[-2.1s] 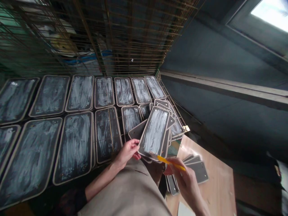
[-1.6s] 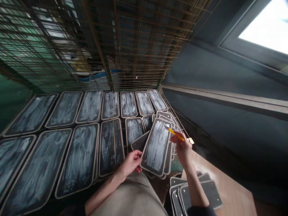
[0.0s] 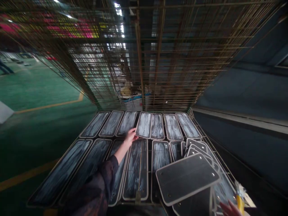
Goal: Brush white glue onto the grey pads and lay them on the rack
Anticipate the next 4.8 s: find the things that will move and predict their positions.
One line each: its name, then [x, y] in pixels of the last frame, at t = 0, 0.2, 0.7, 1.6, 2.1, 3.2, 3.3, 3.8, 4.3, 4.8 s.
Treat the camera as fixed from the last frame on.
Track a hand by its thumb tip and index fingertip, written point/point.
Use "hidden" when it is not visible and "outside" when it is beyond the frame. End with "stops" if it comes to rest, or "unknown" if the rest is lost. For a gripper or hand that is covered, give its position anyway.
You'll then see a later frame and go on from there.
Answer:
yellow-handled glue brush: hidden hidden hidden [233, 200] [217, 189] [222, 178] [221, 173] [211, 176] [188, 212] [210, 190]
grey rectangular pad: [188, 178] [188, 178] [188, 178] [190, 186] [193, 189] stops
left hand: [137, 133]/[136, 128] [137, 134]/[136, 129] [141, 139]/[138, 133] [176, 179]/[168, 179] [178, 192]/[171, 194] [175, 192]/[172, 194] [174, 191]/[172, 194] [174, 190]/[172, 192] [171, 190]/[173, 193] [171, 190]/[173, 191]

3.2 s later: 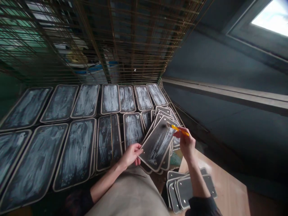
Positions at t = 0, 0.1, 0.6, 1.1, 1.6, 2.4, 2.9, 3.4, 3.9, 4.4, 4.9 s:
yellow-handled glue brush: [178, 129] [178, 126] [171, 130] [153, 158] [170, 139] [183, 126] [184, 134] [178, 139] [167, 145] [165, 180] [168, 163]
right hand: [181, 131]/[178, 128] [178, 128]/[176, 124] [174, 133]/[170, 131] [157, 165]/[151, 161] [176, 139]/[173, 138] [184, 127]/[183, 125] [184, 137]/[182, 134] [181, 142]/[178, 138] [169, 151]/[166, 147] [171, 186]/[166, 179] [176, 169]/[175, 163]

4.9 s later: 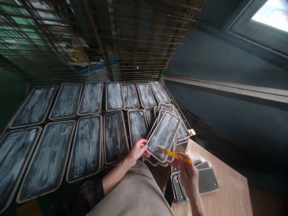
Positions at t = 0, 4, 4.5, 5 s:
yellow-handled glue brush: [175, 155] outside outside hidden
grey rectangular pad: [163, 136] [134, 95] stops
right hand: [182, 160]/[181, 154] outside outside unknown

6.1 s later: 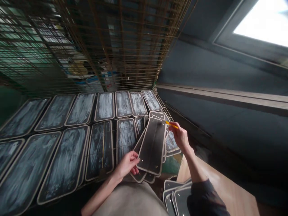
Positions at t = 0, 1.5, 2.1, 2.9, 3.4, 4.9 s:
yellow-handled glue brush: [171, 124] [159, 122] [157, 133] [165, 137] [161, 133] [197, 158]
grey rectangular pad: [152, 146] [152, 146] [152, 144] [153, 145] [152, 144] [157, 141]
left hand: [142, 158]/[138, 158] [141, 157]/[138, 158] [140, 158]/[137, 158] [139, 158]/[138, 158] [140, 158]/[138, 157] [140, 144]/[145, 136]
right hand: [172, 127]/[170, 124] [160, 124]/[158, 122] [160, 137]/[157, 136] [169, 137]/[168, 136] [164, 137]/[161, 135] [201, 161]/[198, 157]

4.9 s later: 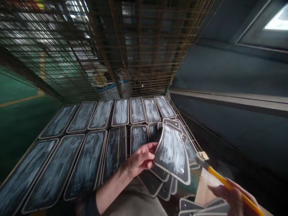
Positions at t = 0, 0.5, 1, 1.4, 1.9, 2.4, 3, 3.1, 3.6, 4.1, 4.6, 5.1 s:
yellow-handled glue brush: [225, 182] [220, 178] [216, 174] [192, 150] [183, 139] [181, 140] [176, 185] [177, 181] [169, 165] [178, 135] [171, 145] [179, 137]
grey rectangular pad: [172, 152] [155, 103] [153, 106] [152, 109] stops
grey rectangular pad: [160, 172] [160, 172] [160, 172] [167, 151] [163, 152] stops
left hand: [155, 156]/[161, 147] [153, 112]/[151, 108] unknown

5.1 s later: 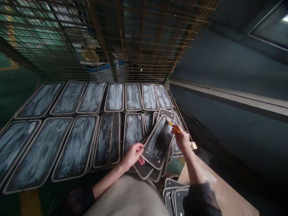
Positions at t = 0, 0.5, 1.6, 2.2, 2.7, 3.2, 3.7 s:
yellow-handled glue brush: [175, 127] [162, 167] [181, 156] [164, 155] [180, 131] [182, 151] [182, 128]
right hand: [174, 129]/[172, 126] [166, 172]/[161, 168] [186, 161]/[183, 158] [173, 153]/[171, 152] [187, 133]/[185, 133] [190, 153]/[187, 152] [190, 130]/[187, 129]

